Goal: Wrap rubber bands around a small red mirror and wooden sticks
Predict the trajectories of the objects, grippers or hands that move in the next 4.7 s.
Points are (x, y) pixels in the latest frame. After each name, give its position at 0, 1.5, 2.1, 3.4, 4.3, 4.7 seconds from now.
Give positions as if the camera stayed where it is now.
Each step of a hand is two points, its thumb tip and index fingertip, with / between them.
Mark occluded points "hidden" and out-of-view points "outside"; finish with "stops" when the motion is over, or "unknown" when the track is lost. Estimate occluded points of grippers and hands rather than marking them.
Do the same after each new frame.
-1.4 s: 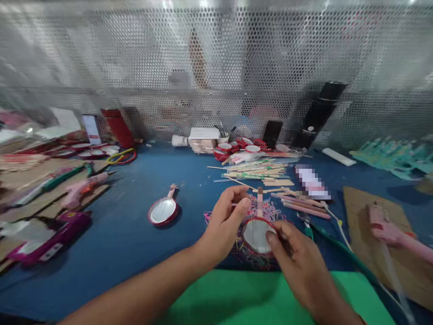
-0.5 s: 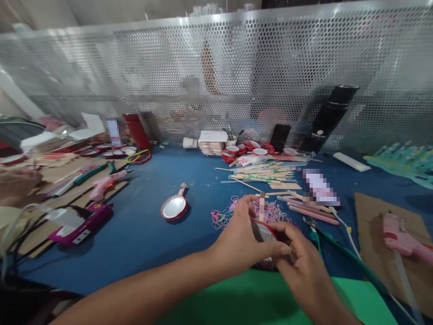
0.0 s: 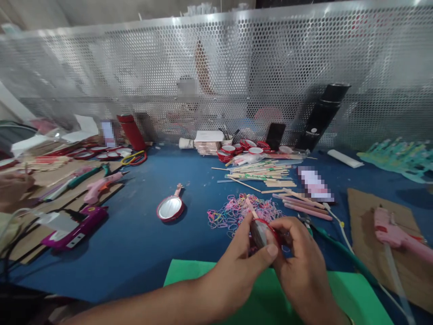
red mirror with wooden handle: (263, 237) (176, 205) (167, 203) (160, 206) stops
pile of colorful rubber bands: (244, 213) (244, 213) (244, 213) (249, 226) (250, 215) (250, 215)
left hand: (275, 243)/(257, 211) (184, 211)/(174, 190) (175, 208)/(167, 187) (244, 248)/(245, 249) (225, 148)/(225, 150) (224, 150)/(223, 150)
right hand: (269, 234)/(271, 228) (265, 249)/(263, 220) (263, 249)/(261, 220) (267, 235)/(262, 225) (246, 242)/(237, 236) (247, 242)/(238, 236)

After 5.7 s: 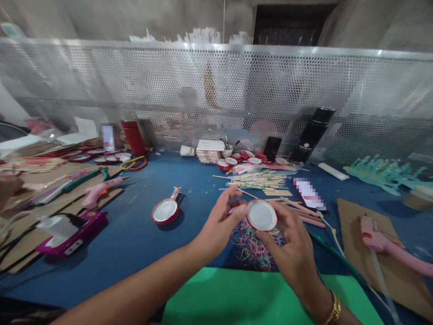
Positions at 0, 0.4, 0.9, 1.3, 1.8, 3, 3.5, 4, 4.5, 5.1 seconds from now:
small round red mirror: (262, 216) (247, 222) (252, 234) (249, 218) (241, 216) (231, 208) (234, 210) (230, 207) (227, 202) (218, 193)
pile of colorful rubber bands: (256, 242) (256, 242) (256, 242) (256, 242) (256, 242) (256, 242) (256, 242) (256, 242) (247, 218) (249, 208)
left hand: (245, 206)/(245, 188) (258, 225)/(252, 212) (246, 216)/(254, 214) (246, 211)/(250, 201) (248, 230)/(248, 208) (223, 195)/(234, 193) (227, 196)/(238, 198) (236, 202)/(231, 189) (230, 197)/(226, 187) (218, 189)/(216, 179)
right hand: (261, 229)/(272, 204) (251, 240)/(257, 211) (248, 248)/(258, 213) (251, 241)/(262, 207) (251, 242)/(255, 213) (264, 206)/(263, 209) (256, 206)/(255, 207) (249, 212)/(252, 197) (241, 227)/(245, 205) (215, 235)/(211, 222)

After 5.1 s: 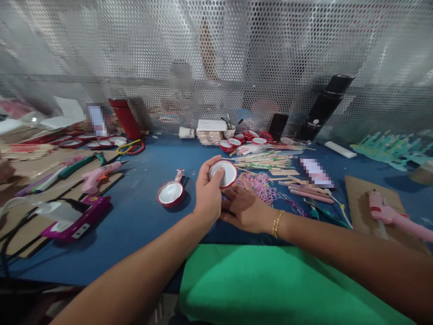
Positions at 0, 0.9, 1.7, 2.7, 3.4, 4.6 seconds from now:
small round red mirror: (223, 173) (226, 176) (228, 178) (223, 175) (227, 180) (232, 183)
left hand: (223, 169)/(219, 158) (229, 171)/(225, 161) (231, 172)/(227, 162) (226, 171)/(221, 162) (229, 174)/(226, 167) (236, 178)/(232, 170)
right hand: (222, 215)/(216, 202) (258, 232)/(253, 195) (263, 204)/(276, 183) (242, 166)/(244, 168) (250, 156)/(248, 157) (274, 160)/(273, 160)

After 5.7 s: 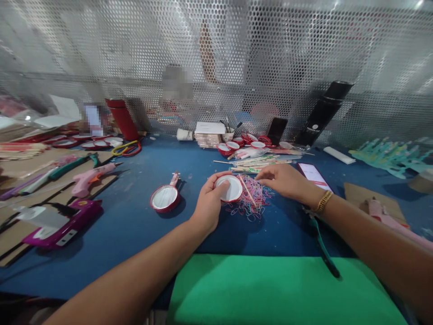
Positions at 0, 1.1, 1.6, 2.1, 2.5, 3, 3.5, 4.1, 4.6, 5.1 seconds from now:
small round red mirror: (229, 189) (233, 195) (230, 189) (230, 189) (241, 200) (246, 210) (246, 208) (247, 208) (243, 204) (239, 195)
flat wooden stick: (248, 191) (264, 187) hidden hidden hidden hidden hidden hidden hidden hidden
left hand: (232, 180)/(230, 174) (231, 189)/(241, 186) (235, 185)/(228, 173) (234, 184)/(230, 175) (245, 197)/(249, 194) (254, 204)/(255, 202) (251, 200)/(253, 204) (254, 205)/(251, 206) (249, 194)/(250, 197) (239, 194)/(236, 170)
right hand: (260, 181)/(257, 182) (286, 189)/(301, 192) (268, 166)/(271, 166) (267, 200)/(274, 202) (262, 195)/(262, 198) (255, 203)/(255, 208) (253, 203)/(255, 207) (255, 201)/(256, 206) (268, 210)/(251, 190) (244, 233)/(249, 182)

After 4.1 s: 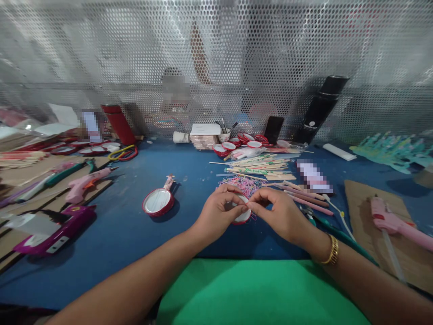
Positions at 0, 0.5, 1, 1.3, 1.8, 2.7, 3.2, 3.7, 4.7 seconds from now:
small round red mirror: (241, 210) (236, 206) (232, 197) (238, 203) (240, 210) (241, 210) (225, 193) stops
left hand: (247, 207)/(244, 209) (241, 196)/(243, 199) (231, 197)/(229, 172) (239, 206)/(236, 177) (246, 205)/(240, 200) (249, 205)/(244, 199) (230, 187)/(228, 187) stops
right hand: (248, 203)/(249, 208) (258, 213)/(241, 192) (238, 236)/(241, 184) (241, 230)/(241, 186) (243, 233)/(242, 193) (242, 226)/(242, 196) (240, 222)/(236, 219) (241, 223)/(234, 216) (242, 221)/(241, 218)

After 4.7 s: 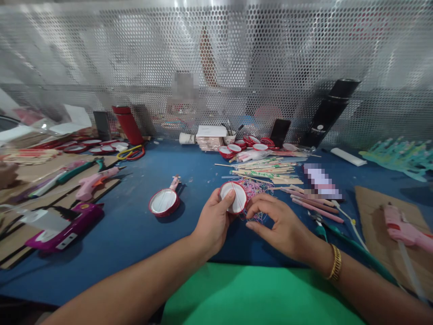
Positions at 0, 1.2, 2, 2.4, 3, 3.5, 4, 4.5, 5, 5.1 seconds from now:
small round red mirror: (233, 198) (245, 209) (255, 216) (255, 219) (250, 214) (249, 210) (241, 206) (238, 202) stops
small pink rubber band: hidden (253, 213) (263, 217) (263, 220) (255, 215) (255, 207) (246, 206) (243, 201) stops
left hand: (238, 190)/(236, 190) (252, 204)/(246, 193) (264, 236)/(260, 201) (262, 237)/(259, 203) (251, 204)/(250, 196) (265, 218)/(252, 197) (243, 199)/(243, 194) (238, 199)/(233, 191) (237, 196)/(237, 194) (237, 196)/(237, 195)
right hand: (249, 224)/(249, 221) (256, 208)/(254, 199) (261, 200)/(259, 204) (260, 202)/(262, 211) (261, 201)/(256, 198) (259, 206)/(254, 199) (274, 194)/(271, 195) (268, 205)/(266, 206) (269, 204)/(268, 207) (268, 203)/(266, 204)

